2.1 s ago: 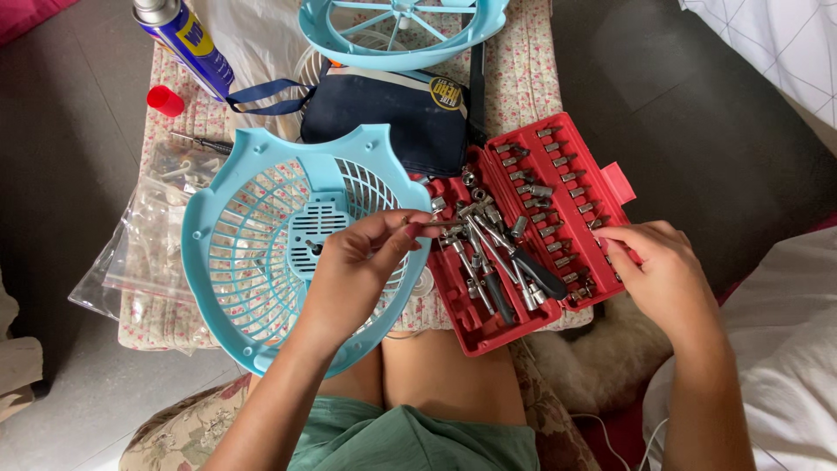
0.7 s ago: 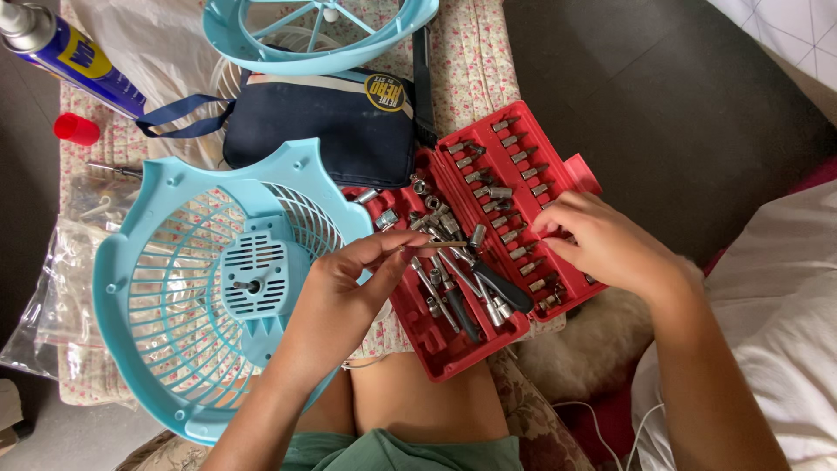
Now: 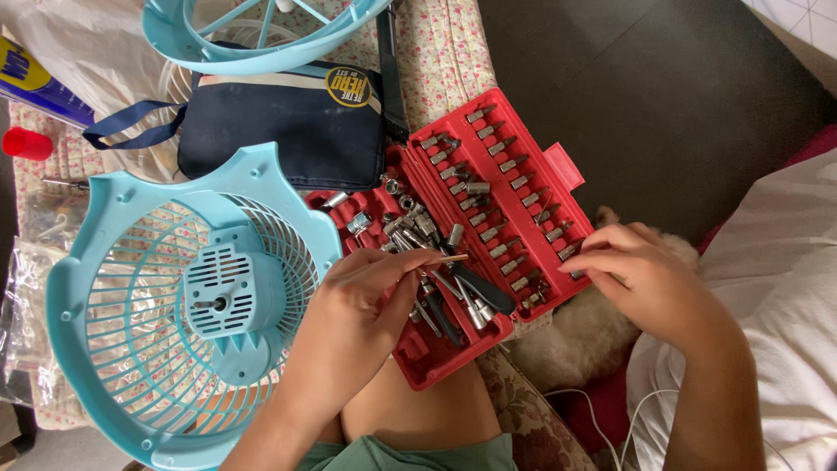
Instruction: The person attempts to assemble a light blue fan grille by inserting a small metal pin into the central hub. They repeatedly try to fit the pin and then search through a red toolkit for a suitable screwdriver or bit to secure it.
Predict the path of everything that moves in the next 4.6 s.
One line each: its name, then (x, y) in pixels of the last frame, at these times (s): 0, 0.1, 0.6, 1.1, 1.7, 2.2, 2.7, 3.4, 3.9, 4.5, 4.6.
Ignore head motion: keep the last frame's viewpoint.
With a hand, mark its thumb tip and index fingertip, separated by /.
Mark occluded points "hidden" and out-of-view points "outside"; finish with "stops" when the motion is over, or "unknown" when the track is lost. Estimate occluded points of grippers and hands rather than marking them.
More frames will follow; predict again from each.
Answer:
thin metal pin (hex key): (450, 259) (452, 257) (446, 249) (489, 271) (484, 288) (442, 273) (444, 262) (440, 263) (445, 266) (453, 272) (457, 272)
left hand: (410, 280)/(428, 253) (416, 277)/(434, 249) (416, 278)/(428, 250) (441, 280)/(465, 266) (460, 300)/(473, 281) (445, 289)/(444, 274) (437, 273)/(440, 268) (436, 276)/(438, 271) (440, 280)/(441, 275) (451, 282)/(453, 276) (453, 282)/(456, 278)
right hand: (581, 278)/(569, 269) (603, 266)/(583, 249) (624, 245)/(600, 229) (589, 239)/(569, 222) (544, 238)/(537, 220) (526, 150)/(517, 138) (496, 126)/(482, 123) (476, 135)/(475, 124) (536, 135)/(528, 129) (548, 187)/(546, 180) (546, 187)/(545, 177)

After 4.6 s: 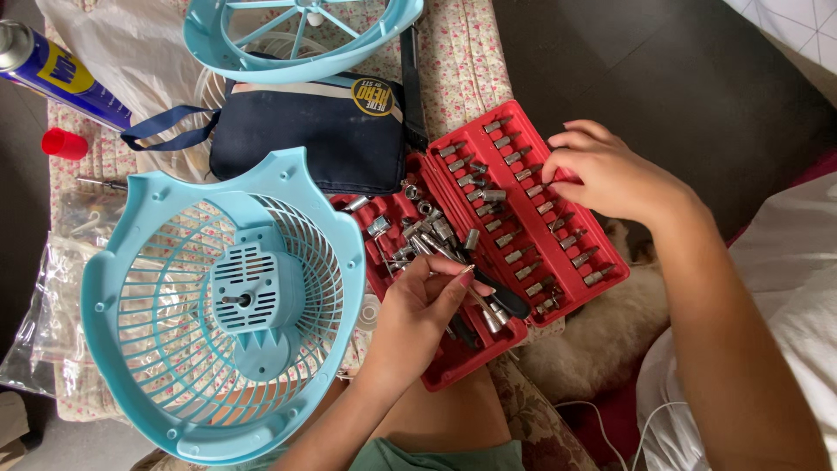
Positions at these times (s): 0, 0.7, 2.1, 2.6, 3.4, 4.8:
thin metal pin (hex key): (467, 270) (471, 268) (473, 274) (463, 276) (476, 276) (517, 379)
silver socket screwdriver bit: (569, 241) (569, 241) (569, 241) (569, 241) (565, 242) (516, 382)
left hand: (463, 279)/(466, 275) (468, 276)/(472, 273) (469, 281)/(472, 280) (459, 285)/(462, 282) (471, 285)/(473, 281) (507, 390)/(500, 362)
right hand: (553, 192)/(552, 183) (573, 182)/(544, 180) (580, 241)/(575, 229) (590, 237)/(586, 229) (574, 257)/(573, 241) (539, 365)/(539, 346)

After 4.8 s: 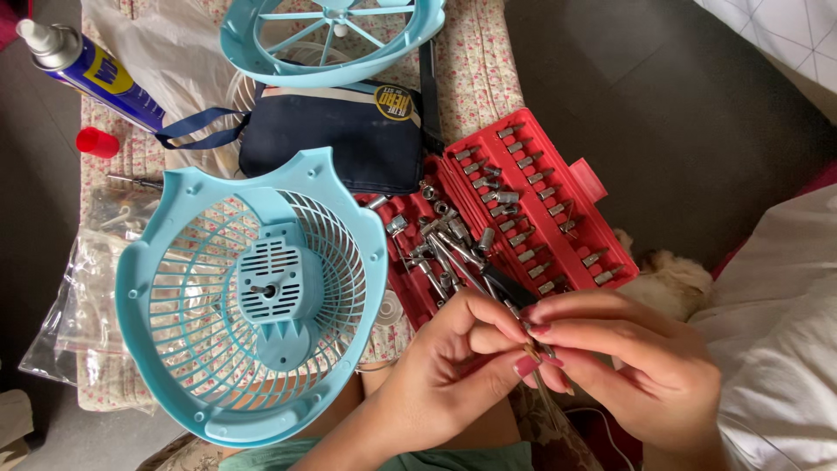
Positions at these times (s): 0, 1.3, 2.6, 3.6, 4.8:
thin metal pin (hex key): (534, 355) (470, 266) (198, 299) (195, 305) (327, 322)
silver socket screwdriver bit: (540, 343) (600, 238) (357, 341) hidden (551, 255)
left hand: (523, 365)/(517, 339) (462, 280)/(468, 266) (181, 305)/(196, 290) (181, 315)/(195, 303) (318, 340)/(325, 318)
right hand: (553, 343)/(554, 323) (618, 239)/(615, 226) (409, 332)/(390, 307) (316, 360)/(317, 347) (602, 247)/(600, 219)

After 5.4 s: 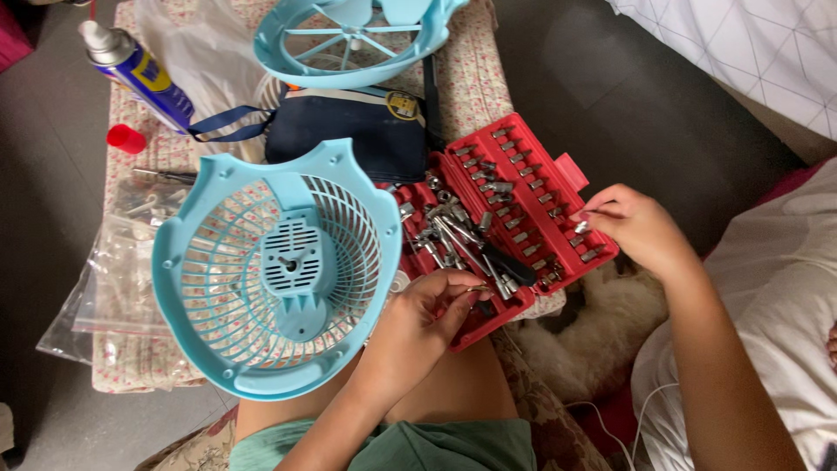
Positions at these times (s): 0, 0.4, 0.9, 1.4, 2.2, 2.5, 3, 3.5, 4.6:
thin metal pin (hex key): (477, 289) (495, 291) (497, 290) (500, 348) (494, 375) (491, 376) (502, 342) (466, 385) (244, 294)
silver socket screwdriver bit: (588, 255) (588, 255) (589, 247) (520, 287) (500, 326) (485, 333) (524, 327) (497, 332) hidden
left hand: (468, 303)/(478, 285) (483, 303)/(492, 284) (484, 301)/(494, 285) (522, 311)/(542, 297) (519, 335)/(533, 339) (518, 342)/(529, 341) (479, 341)/(480, 312) (475, 328)/(480, 313) (236, 305)/(220, 288)
right hand: (586, 216)/(586, 210) (604, 250)/(593, 242) (613, 241)/(605, 237) (553, 285)/(544, 274) (517, 340)/(514, 320) (506, 344)/(501, 319) (545, 337)/(554, 317) (532, 336)/(525, 311) (326, 330)/(332, 316)

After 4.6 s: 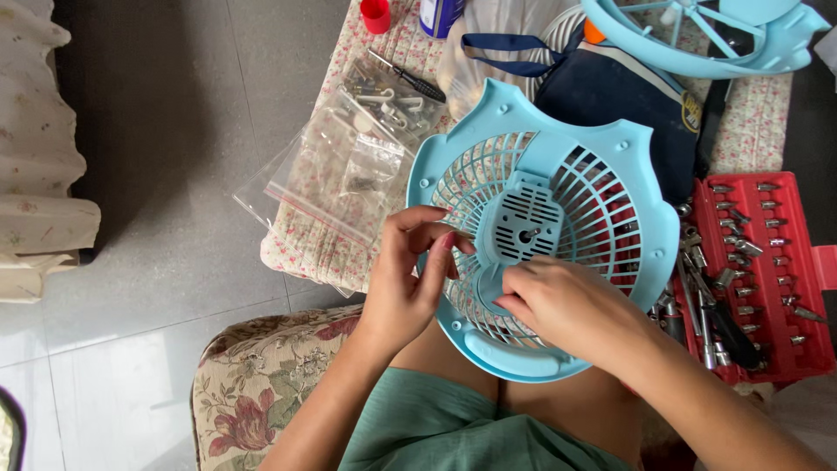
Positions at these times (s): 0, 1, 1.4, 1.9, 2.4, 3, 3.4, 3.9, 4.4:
thin metal pin (hex key): (463, 235) (465, 221) (480, 240) (483, 236) (484, 236) (529, 255) (680, 326) (758, 348) (755, 349)
silver socket screwdriver bit: hidden (512, 295) (508, 301) hidden hidden (665, 289) (772, 318) (779, 325) hidden
left hand: (447, 243)/(438, 217) (457, 230)/(441, 202) (476, 249)/(477, 231) (478, 250)/(479, 231) (478, 247)/(477, 231) (519, 266)/(531, 247) (670, 341)/(695, 314) (720, 367)/(783, 318) (728, 367)/(776, 317)
right hand: (502, 304)/(512, 293) (514, 310)/(508, 289) (518, 317)/(508, 296) (518, 323)/(515, 310) (538, 314)/(505, 303) (666, 305)/(677, 288) (778, 335)/(777, 309) (790, 336)/(799, 327) (779, 355)/(793, 356)

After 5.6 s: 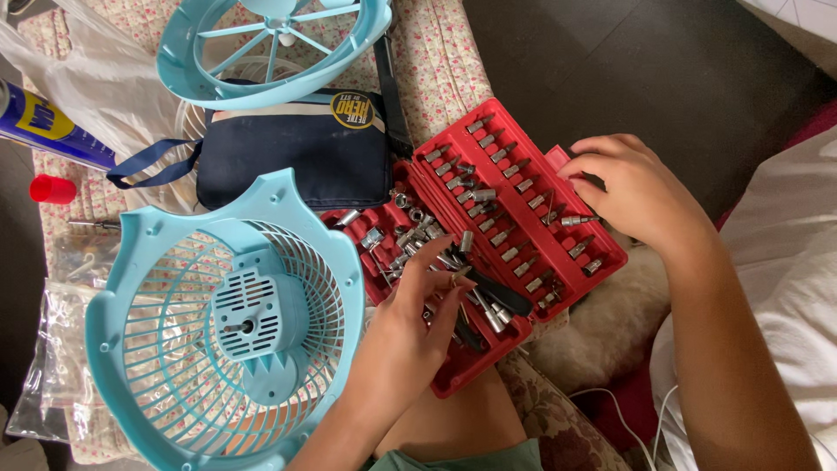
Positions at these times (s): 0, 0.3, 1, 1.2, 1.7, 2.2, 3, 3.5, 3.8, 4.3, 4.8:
thin metal pin (hex key): (460, 275) (457, 273) (442, 276) (448, 277) (450, 276) (449, 271) (449, 272) (452, 283) (427, 290) (445, 308) (451, 309)
chunky silver socket bit: (484, 195) (484, 195) (484, 195) (485, 191) (516, 175) (516, 167) (516, 153) stops
left hand: (455, 299)/(442, 242) (455, 287)/(451, 259) (440, 286)/(446, 276) (446, 288)/(450, 277) (448, 289)/(453, 275) (450, 283)/(450, 268) (448, 286)/(449, 268) (450, 297)/(450, 279) (427, 298)/(426, 280) (414, 302)/(415, 283) (421, 302)/(423, 282)
right hand: (575, 185)/(566, 175) (564, 193)/(554, 181) (550, 180)/(548, 163) (490, 201)/(493, 182) (523, 181)/(525, 164) (483, 183)/(482, 174) (564, 205)/(558, 194) (595, 227)/(590, 215) (563, 239)/(553, 223) (546, 247)/(531, 234) (551, 247)/(531, 238)

